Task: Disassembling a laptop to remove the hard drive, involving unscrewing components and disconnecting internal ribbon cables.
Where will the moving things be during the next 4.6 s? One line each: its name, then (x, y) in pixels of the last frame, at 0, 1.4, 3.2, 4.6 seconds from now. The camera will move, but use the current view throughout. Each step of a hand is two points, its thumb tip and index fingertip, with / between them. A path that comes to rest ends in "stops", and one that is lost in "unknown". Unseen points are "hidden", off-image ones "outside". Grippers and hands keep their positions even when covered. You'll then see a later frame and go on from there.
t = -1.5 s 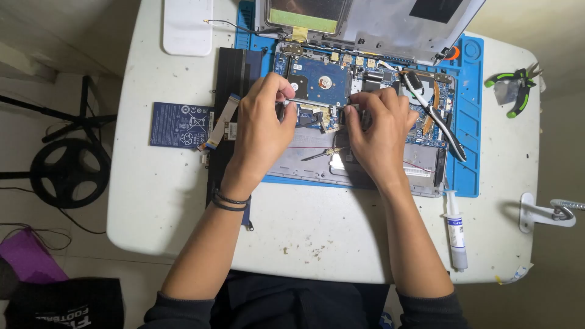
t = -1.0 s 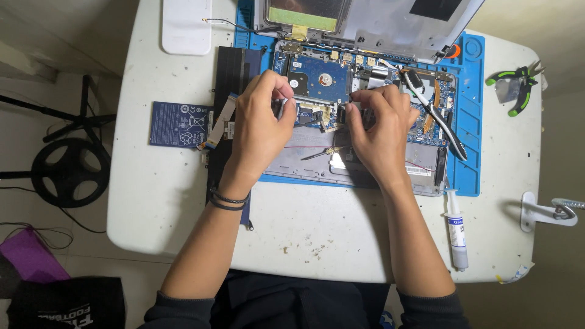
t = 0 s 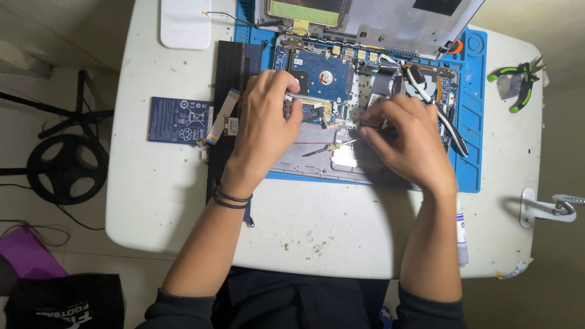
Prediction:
black-handled precision screwdriver: (338, 145) (377, 52) (349, 27) (358, 27)
left hand: (295, 101)/(295, 92) (323, 112)/(311, 90) stops
right hand: (363, 133)/(364, 120) (415, 40)/(398, 52) (395, 11)/(391, 27) (378, 7)/(394, 23)

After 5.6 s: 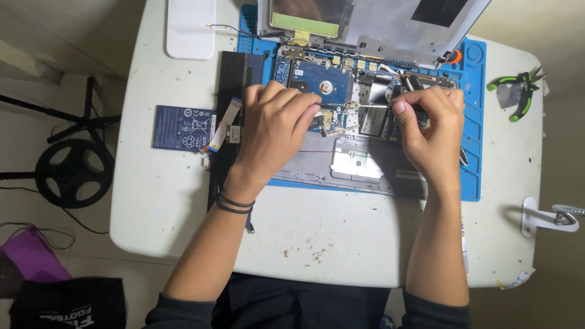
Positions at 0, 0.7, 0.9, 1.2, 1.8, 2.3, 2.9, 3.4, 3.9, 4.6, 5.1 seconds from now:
black-handled precision screwdriver: (358, 106) (355, 116) (341, 129) (337, 145) (323, 148) (320, 149) (322, 148) (322, 147) stops
left hand: (318, 109)/(319, 105) (336, 125)/(345, 112) (326, 137)/(339, 126) (299, 122)/(321, 113) (286, 117)/(298, 86) (289, 116)/(300, 87) (290, 112)/(296, 97) stops
right hand: (396, 100)/(396, 107) (379, 111)/(379, 114) (365, 128)/(364, 129) (358, 139)/(361, 141) (353, 145)/(358, 141) (350, 111)/(352, 100) (349, 107)/(354, 99) (348, 105)/(352, 100) (348, 104)/(354, 100) (347, 107)/(350, 100) (374, 88)/(371, 76)

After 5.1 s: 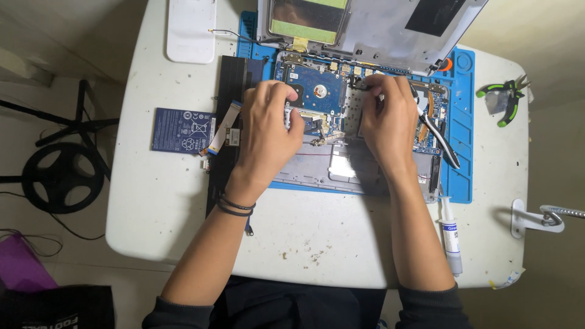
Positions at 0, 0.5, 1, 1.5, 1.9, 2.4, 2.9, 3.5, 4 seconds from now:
blue hard drive in metal bracket: (314, 90) (310, 87) (309, 88) (308, 88) (307, 89) (312, 90) (319, 81) (302, 88) (234, 122)
left hand: (292, 113)/(295, 101) (327, 129)/(336, 107) (324, 129)/(333, 106) (325, 129)/(332, 106) (322, 126)/(328, 105) (294, 115)/(297, 83) (294, 106)/(298, 88) (317, 126)/(328, 116) (299, 126)/(304, 107)
right hand: (370, 93)/(367, 81) (364, 80)/(362, 78) (364, 79)/(366, 80) (363, 78)/(367, 76) (363, 79)/(362, 75) (350, 101)/(348, 102) (358, 89)/(360, 85) (337, 79)/(340, 76) (273, 89)/(266, 88)

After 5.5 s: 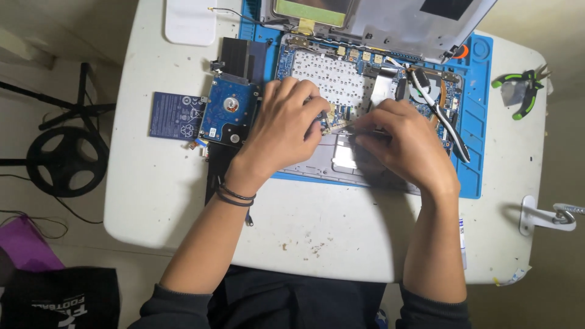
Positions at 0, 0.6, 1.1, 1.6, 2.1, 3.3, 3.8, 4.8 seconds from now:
black-handled precision screwdriver: (340, 128) (351, 130) (375, 106) (365, 112) (355, 109) (346, 115) (351, 114) (358, 112)
thin black cable with tape: hidden (325, 118) (321, 116) hidden hidden (320, 113) (322, 104) (328, 84)
left hand: (313, 123)/(323, 113) (293, 105)/(311, 105) (304, 121)/(316, 112) (337, 119)/(342, 102) (327, 111)/(333, 99) (311, 123)/(320, 114) (277, 98)/(303, 100) (282, 101)/(299, 95)
right hand: (364, 138)/(358, 127) (374, 132)/(370, 127) (397, 114)/(395, 111) (385, 116)/(384, 111) (382, 115)/(375, 108) (350, 123)/(351, 116) (355, 110)/(359, 107) (386, 68)/(383, 69)

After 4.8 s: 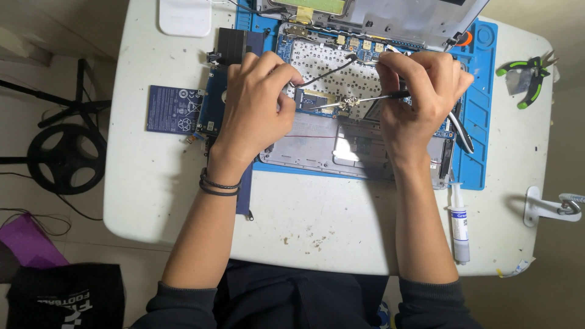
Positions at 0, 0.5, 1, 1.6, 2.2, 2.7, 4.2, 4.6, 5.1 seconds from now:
black-handled precision screwdriver: (356, 101) (359, 91) (361, 84) (356, 114) (381, 130) (345, 139) (335, 141) (335, 141) (338, 148)
thin black cable with tape: (326, 74) (323, 67) (321, 62) (325, 68) (331, 96) (325, 98) (321, 117) stops
left hand: (280, 93)/(297, 87) (288, 79)/(283, 84) (291, 85)/(288, 89) (289, 79)/(292, 79) (287, 98)/(293, 98) (297, 92)/(302, 93) (302, 110)/(303, 84) (302, 112)/(312, 83) (305, 107)/(313, 83)
right hand: (386, 56)/(383, 58) (399, 53)/(383, 53) (394, 41)/(390, 53) (390, 59)/(390, 53) (399, 86)/(399, 87) (350, 105)/(354, 98) (346, 117)/(345, 101) (338, 122)/(344, 98) (333, 135)/(345, 107)

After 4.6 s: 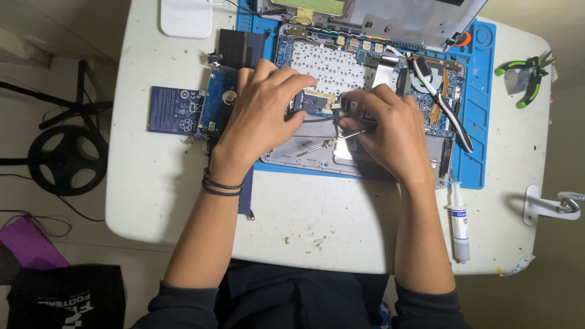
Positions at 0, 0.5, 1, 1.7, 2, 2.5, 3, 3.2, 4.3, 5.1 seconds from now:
black-handled precision screwdriver: (335, 141) (339, 147) (335, 141) (325, 129) (328, 132) (337, 128) (337, 136) (343, 135) (249, 117) (382, 90)
small blue circuit board with yellow tape: (320, 103) (321, 103) (322, 100) (322, 92) (325, 93) (325, 85) (328, 88) (329, 93) (217, 107) (219, 104)
left hand: (304, 111)/(313, 83) (306, 107)/(314, 82) (307, 106)/(318, 83) (307, 105)/(325, 82) (307, 104)/(325, 77) (307, 97)/(320, 75) (313, 98)/(324, 83) (315, 101)/(327, 80) (335, 119)/(330, 110) (326, 94)/(319, 79)
right hand: (339, 122)/(345, 97) (334, 134)/(346, 106) (334, 120)/(345, 91) (329, 111)/(336, 84) (330, 113)/(341, 79) (341, 107)/(355, 72) (342, 108)/(350, 69) (343, 108)/(348, 79) (258, 106)/(229, 81) (374, 97)/(380, 79)

